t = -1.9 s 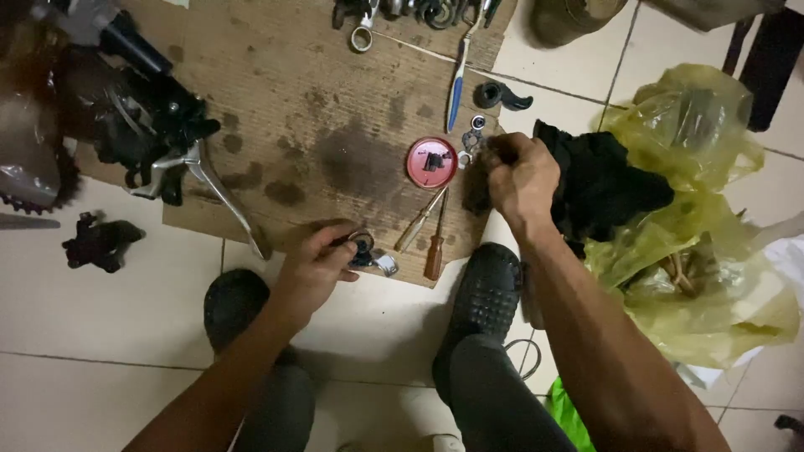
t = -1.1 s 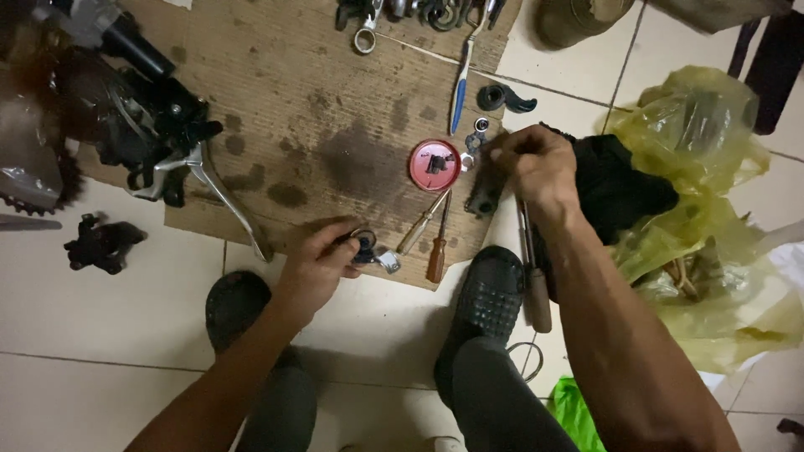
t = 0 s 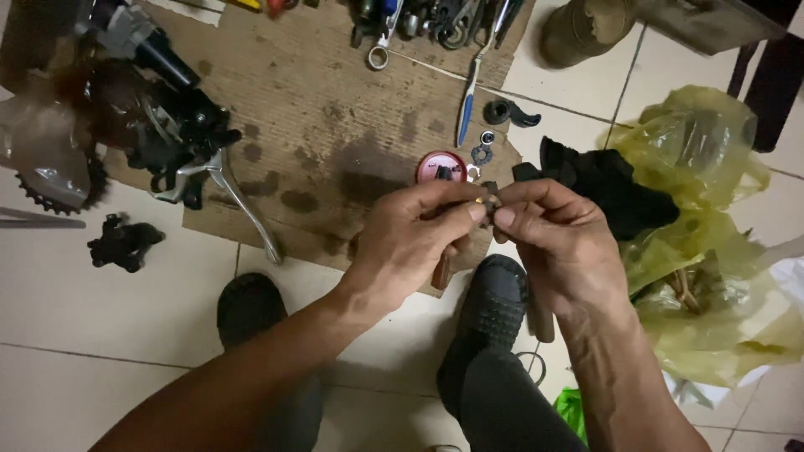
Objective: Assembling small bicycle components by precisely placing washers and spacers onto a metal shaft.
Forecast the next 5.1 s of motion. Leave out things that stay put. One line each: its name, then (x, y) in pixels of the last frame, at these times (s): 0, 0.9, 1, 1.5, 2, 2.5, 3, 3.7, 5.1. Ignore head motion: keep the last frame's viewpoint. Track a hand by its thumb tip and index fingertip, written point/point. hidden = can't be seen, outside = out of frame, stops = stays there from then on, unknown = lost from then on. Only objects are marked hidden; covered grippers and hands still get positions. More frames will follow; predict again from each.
brass washer: (485, 205) (485, 210) (483, 212) (491, 215) (495, 216) (489, 215) (487, 210) (490, 213) (479, 229)
left hand: (479, 209)/(480, 193) (485, 212)/(480, 190) (485, 213)/(481, 191) (484, 221)/(485, 205) (493, 225)/(494, 211) (480, 214)/(482, 204) (480, 212)/(475, 189) (482, 221)/(486, 204) (481, 229)/(473, 233)
right hand: (494, 216)/(498, 196) (495, 221)/(503, 195) (490, 226)/(499, 199) (496, 224)/(495, 212) (502, 216)/(497, 218) (498, 222)/(494, 207) (511, 214)/(508, 192) (500, 223)/(491, 222) (477, 240)/(479, 244)

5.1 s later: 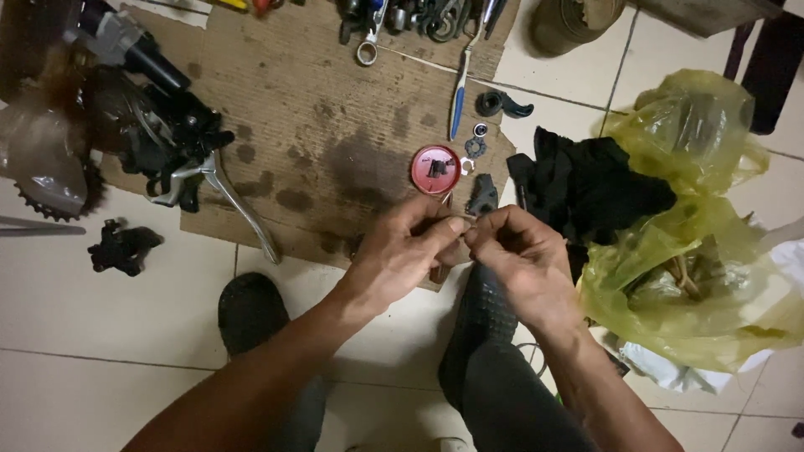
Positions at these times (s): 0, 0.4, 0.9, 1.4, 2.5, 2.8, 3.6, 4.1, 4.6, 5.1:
left hand: (469, 222)/(463, 226) (461, 228)/(458, 214) (457, 231)/(462, 209) (451, 230)/(461, 209) (459, 224)/(465, 207) (458, 216)/(462, 209) (461, 230)/(467, 220) (459, 221)/(466, 213) (475, 220)/(473, 226) (469, 219)/(471, 231)
right hand: (467, 232)/(470, 236) (466, 236)/(469, 224) (456, 241)/(465, 206) (456, 238)/(467, 208) (462, 227)/(463, 217) (472, 231)/(468, 229) stops

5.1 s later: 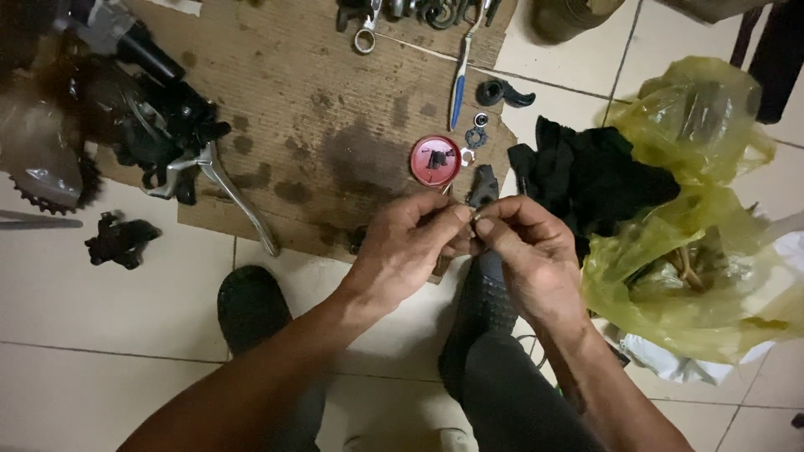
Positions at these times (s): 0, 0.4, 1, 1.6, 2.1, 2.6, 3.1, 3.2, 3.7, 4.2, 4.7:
brass washer: (474, 217) (470, 213) (494, 188) hidden hidden hidden (494, 153) stops
silver washer: (467, 157) (467, 157) (467, 157) (467, 157) (468, 164) (468, 170) (468, 177) (454, 199) (441, 203) (429, 176) hidden
left hand: (470, 210)/(472, 223) (463, 203)/(466, 210) (455, 225)/(457, 229) (431, 248)/(430, 242) (432, 256)/(432, 248) (433, 258)/(433, 253) (441, 230)/(435, 232) (436, 221)/(435, 228) (425, 214)/(430, 216) (412, 187)/(418, 187) (386, 203)/(390, 209)
right hand: (474, 226)/(471, 221) (475, 225)/(473, 217) (514, 200)/(503, 199) (499, 158)/(500, 150) (472, 173)/(467, 152) (475, 170)/(478, 157) (471, 181)/(472, 166) (457, 197)/(455, 177) (444, 199)/(438, 200) outside outside

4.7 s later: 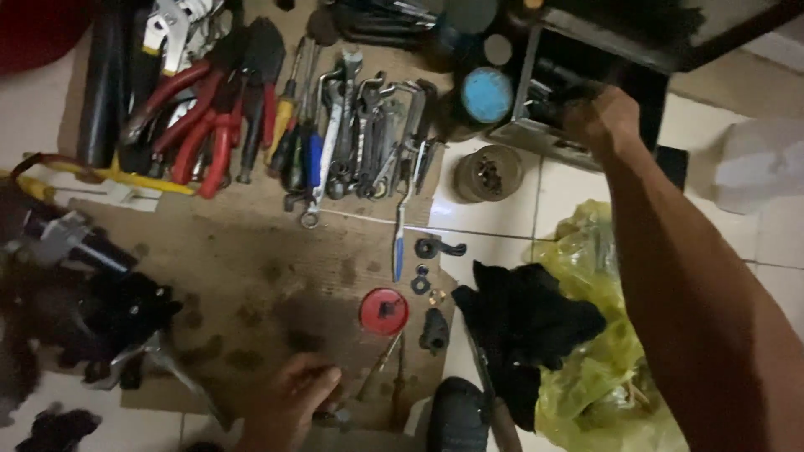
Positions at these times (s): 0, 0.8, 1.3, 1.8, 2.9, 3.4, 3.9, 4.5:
silver washer: hidden hidden hidden hidden (308, 358) (285, 390) (275, 377) (271, 387)
steel wool scourer: hidden hidden (615, 102) (592, 113) (358, 394) (321, 373) (309, 392) (283, 413)
left hand: (333, 371)/(339, 372) (332, 385)/(334, 386) (333, 385)/(341, 391) (338, 387)/(339, 393) (300, 363)/(299, 356) (275, 398)/(279, 379) (263, 383)/(265, 363) (267, 390)/(267, 374)
right hand: (573, 111)/(581, 129) (591, 100)/(595, 78) (588, 112)/(610, 89) (570, 122)/(587, 109) (360, 391)/(367, 341) (305, 372)/(307, 344) (296, 384)/(297, 372) (260, 408)/(257, 399)

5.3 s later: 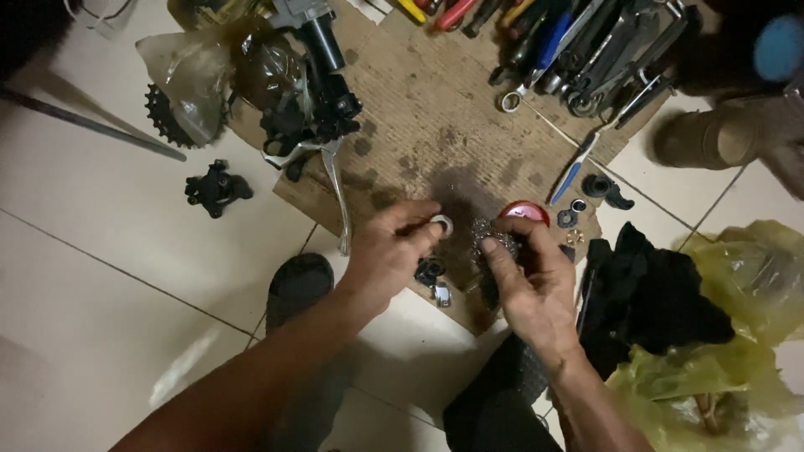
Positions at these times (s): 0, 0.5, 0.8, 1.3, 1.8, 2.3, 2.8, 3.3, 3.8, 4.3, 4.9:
silver washer: (441, 226) (450, 242) (454, 242) (458, 235) (455, 238) (458, 234) (451, 225) stops
steel wool scourer: (495, 254) (491, 241) (494, 240) (495, 247) (513, 235) (494, 244) (517, 237) (485, 230) (487, 235) (508, 234) (486, 236)
left hand: (438, 225)/(436, 208) (442, 239)/(448, 230) (443, 244)/(449, 237) (450, 237)/(455, 228) (449, 237)/(456, 228) (452, 239)/(457, 231) (447, 227)/(451, 217) (461, 226)/(465, 218) (454, 237)/(461, 225) (451, 228)/(459, 210) (451, 220)/(451, 214)
right hand: (484, 245)/(493, 226) (478, 227)/(487, 215) (479, 226)/(481, 217) (474, 232)/(478, 220) (492, 224)/(498, 210) (469, 238)/(473, 223) (506, 220)/(513, 203) (462, 228)/(480, 203) (466, 228)/(475, 215) (500, 224)/(511, 207) (467, 235)/(473, 211)

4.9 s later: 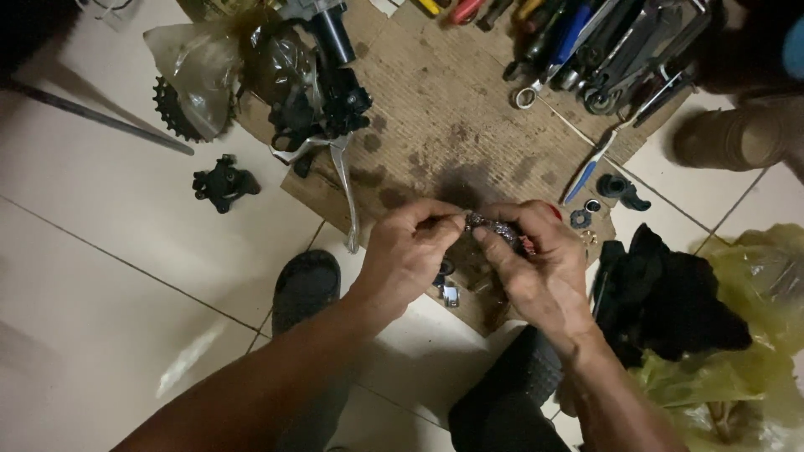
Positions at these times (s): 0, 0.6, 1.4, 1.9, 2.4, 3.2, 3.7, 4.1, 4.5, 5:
silver washer: (466, 221) (471, 229) (464, 226) (466, 220) (459, 211) (466, 230) (466, 230) (472, 227) (483, 226) (471, 222)
steel wool scourer: (498, 235) (516, 233) (503, 236) (511, 220) (518, 248) (508, 245) (508, 247) (522, 240) (535, 234) (503, 240)
left hand: (461, 218)/(460, 212) (459, 233)/(465, 220) (463, 238)/(466, 220) (456, 228)/(460, 211) (451, 228)/(458, 203) (464, 244)/(465, 224) (475, 250)/(469, 225) (468, 234)/(469, 219) (474, 242)/(479, 231) (464, 231)/(469, 218)
right hand: (477, 233)/(485, 210) (493, 218)/(503, 207) (475, 223)/(484, 211) (492, 204)/(499, 195) (512, 211)/(522, 194) (482, 229)/(489, 213) (481, 234)/(486, 226) (507, 222)/(517, 204) (508, 220)/(519, 212) (484, 224)/(492, 214)

